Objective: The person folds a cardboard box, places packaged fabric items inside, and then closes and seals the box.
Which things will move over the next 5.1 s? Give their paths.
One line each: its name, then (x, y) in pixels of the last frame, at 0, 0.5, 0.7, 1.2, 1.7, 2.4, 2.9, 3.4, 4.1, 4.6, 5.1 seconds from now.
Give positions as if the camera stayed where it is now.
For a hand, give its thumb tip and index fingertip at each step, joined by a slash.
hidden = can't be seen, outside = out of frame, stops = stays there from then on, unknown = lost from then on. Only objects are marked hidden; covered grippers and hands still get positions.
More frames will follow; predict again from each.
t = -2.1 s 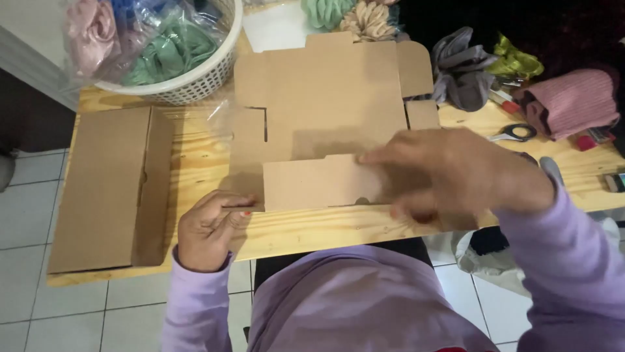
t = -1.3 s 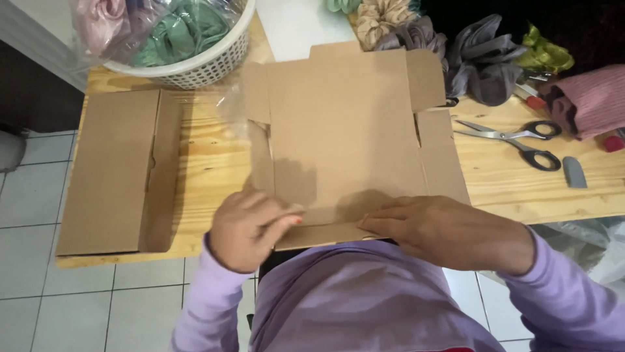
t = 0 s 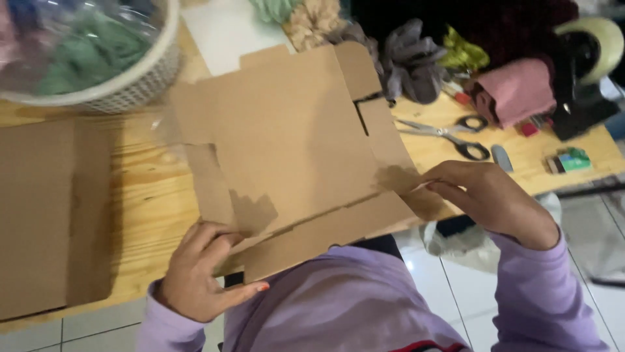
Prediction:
brown cardboard mailer box: (293, 161) (287, 151) (284, 150) (283, 155) (274, 160) (284, 155) (292, 148) (295, 144) (291, 138) (293, 136) (294, 132)
left hand: (268, 285)/(250, 238) (260, 238)/(234, 192) (286, 251)/(265, 212) (288, 252)/(268, 243) (246, 245)/(224, 241) (267, 269)/(217, 226) (269, 261)/(249, 219) (236, 246)/(249, 245) (253, 238)/(252, 244) (233, 241)/(266, 238) (236, 245)/(236, 222)
right hand: (430, 187)/(417, 185) (372, 159)/(368, 154) (365, 163)/(357, 156) (364, 233)/(352, 211) (355, 216)/(348, 229) (363, 206)/(371, 212) (362, 216)/(366, 211) (398, 192)/(371, 200) (374, 212)/(378, 209) (379, 222)/(384, 210) (412, 194)/(378, 200)

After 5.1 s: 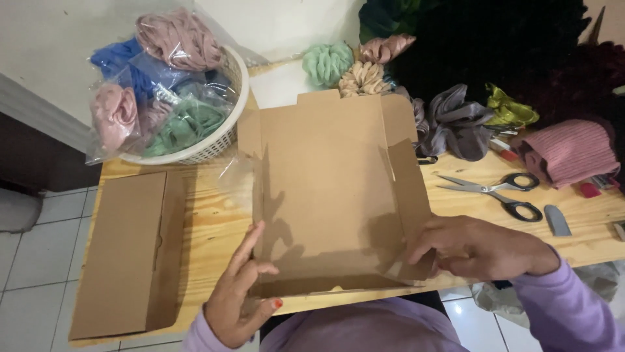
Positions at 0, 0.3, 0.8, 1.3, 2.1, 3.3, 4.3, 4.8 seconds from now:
brown cardboard mailer box: (334, 196) (330, 194) (328, 200) (329, 201) (322, 207) (336, 195) (347, 193) (331, 190)
left hand: (278, 298)/(279, 274) (257, 278)/(260, 260) (248, 277)/(268, 264) (242, 271)/(256, 261) (231, 291)/(251, 275) (264, 263)/(266, 241) (283, 261)/(280, 252) (288, 276)/(275, 251)
right hand: (447, 261)/(411, 265) (412, 260)/(395, 257) (402, 259)/(393, 267) (408, 257)/(399, 258) (416, 255)/(403, 256) (412, 264)/(399, 259) (395, 287)/(398, 285) (411, 247)/(413, 258)

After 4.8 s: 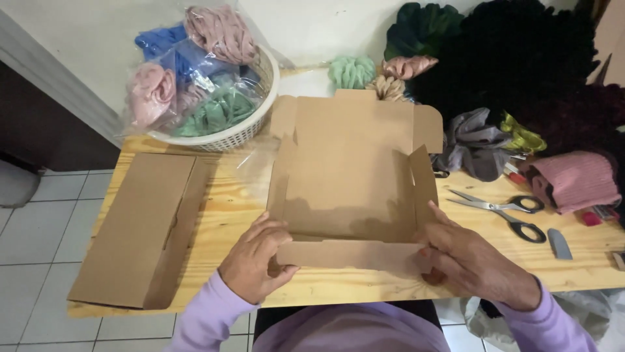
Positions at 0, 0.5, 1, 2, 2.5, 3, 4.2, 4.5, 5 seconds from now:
brown cardboard mailer box: (352, 186) (342, 185) (345, 183) (345, 182) (344, 187) (342, 188) (322, 191) (316, 196) (314, 200)
left hand: (298, 267)/(289, 240) (309, 262)/(301, 226) (312, 257)/(307, 235) (314, 264)/(295, 237) (320, 266)/(315, 246) (314, 266)/(308, 264) (313, 262)/(304, 258) stops
right hand: (426, 246)/(426, 258) (412, 255)/(410, 212) (407, 260)/(397, 223) (397, 253)/(390, 223) (395, 252)/(399, 254) (405, 209)/(393, 188) (185, 86)/(143, 68) (129, 157)/(109, 98) (157, 116)/(141, 83)

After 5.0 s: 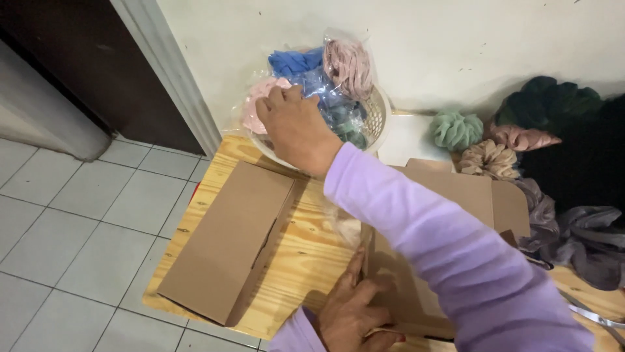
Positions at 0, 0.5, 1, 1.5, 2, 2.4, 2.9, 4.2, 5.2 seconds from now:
brown cardboard mailer box: (415, 264) (423, 263) (452, 264) (447, 255) (451, 258) (454, 256) (442, 259) (409, 253) (402, 246)
light pink scrunchie in clear bag: (262, 105) (271, 88) (427, 202) (430, 283) (407, 294) (413, 293) (413, 291) (404, 288) (405, 286)
blue scrunchie in clear bag: (296, 66) (296, 66) (296, 66) (296, 66) (296, 66) (296, 66) (296, 66) (289, 67) (281, 66)
left hand: (404, 335)/(390, 323) (408, 338)/(390, 323) (408, 336)/(399, 323) (406, 336)/(390, 313) (411, 337)/(415, 288) (407, 338)/(411, 298) (405, 336)/(414, 300) (403, 334)/(407, 298) (402, 335)/(405, 295)
right hand: (272, 135)/(269, 102) (309, 83)/(277, 76) (459, 213)/(428, 179) (459, 312)/(422, 282) (431, 341)/(398, 296) (435, 272)/(411, 239) (338, 167)/(319, 113) (294, 89)/(268, 86) (274, 88)/(263, 22)

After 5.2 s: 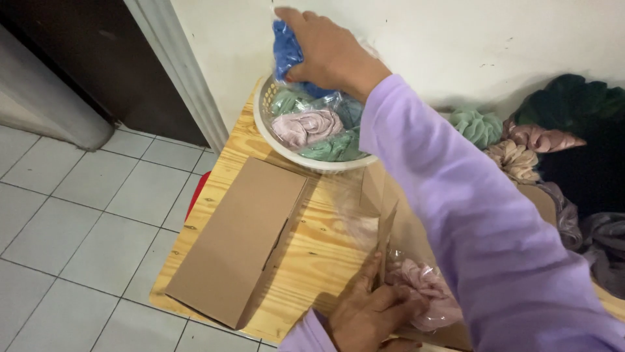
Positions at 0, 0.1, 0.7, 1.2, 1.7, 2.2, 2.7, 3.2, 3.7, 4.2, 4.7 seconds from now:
brown cardboard mailer box: (420, 249) (423, 249) (462, 260) (464, 266) (470, 264) (465, 255) (460, 251) (459, 253) (462, 255) (465, 254) (462, 262)
light pink scrunchie in clear bag: (426, 293) (428, 292) (450, 303) (456, 307) (457, 313) (450, 300) (440, 277) stops
blue scrunchie in clear bag: (296, 57) (298, 47) (389, 45) (520, 269) (486, 293) (482, 291) (486, 299) (499, 298) (500, 313) (492, 312) (483, 309)
left hand: (419, 342)/(423, 301) (422, 342)/(425, 302) (424, 341)/(434, 303) (419, 340)/(432, 304) (431, 347)/(433, 314) (451, 345)/(430, 311) (472, 341)/(491, 269) (502, 330)/(487, 285) (496, 328)/(498, 288) (492, 325)/(497, 267) (400, 273)/(397, 237)
right hand: (288, 80)/(278, 9) (282, 61)/(293, 11) (409, 9)/(404, 3) (527, 294)/(479, 216) (486, 345)/(454, 262) (482, 339)/(468, 274) (488, 337)/(480, 278) (525, 285)/(537, 241) (503, 303)/(509, 262) (498, 314)/(504, 278) (498, 314)/(501, 280)

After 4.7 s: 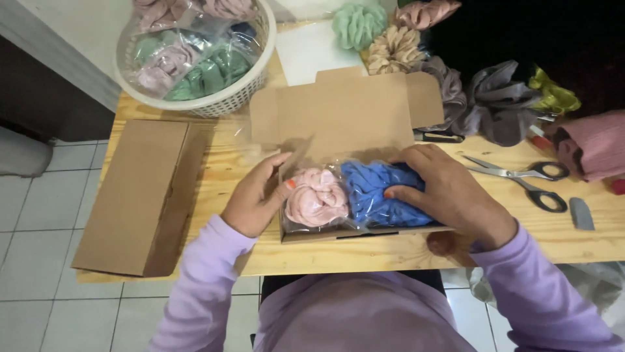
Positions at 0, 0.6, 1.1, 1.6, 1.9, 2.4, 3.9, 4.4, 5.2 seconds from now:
brown cardboard mailer box: (350, 156) (346, 158) (345, 156) (353, 161) (354, 159) (354, 156) (362, 192) stops
light pink scrunchie in clear bag: (315, 198) (323, 208) (326, 214) stops
blue scrunchie in clear bag: (383, 194) (385, 194) (397, 193) (404, 194) (403, 195) (403, 198) (407, 199) (395, 205) (395, 205)
left hand: (293, 184)/(289, 152) (358, 207)/(340, 162) (379, 211)/(401, 150) (384, 212)/(405, 161) (384, 214)/(406, 162) (385, 212)/(403, 166) (385, 208)/(401, 163) (374, 219)/(375, 192) (278, 182)/(274, 184)
right hand: (389, 193)/(390, 162) (386, 188)/(386, 159) (389, 189)/(408, 109) (432, 107)/(443, 92) (433, 116)/(445, 77) (440, 141)/(456, 82) (442, 193)/(453, 146) (441, 189)/(444, 147) (444, 188)/(442, 151)

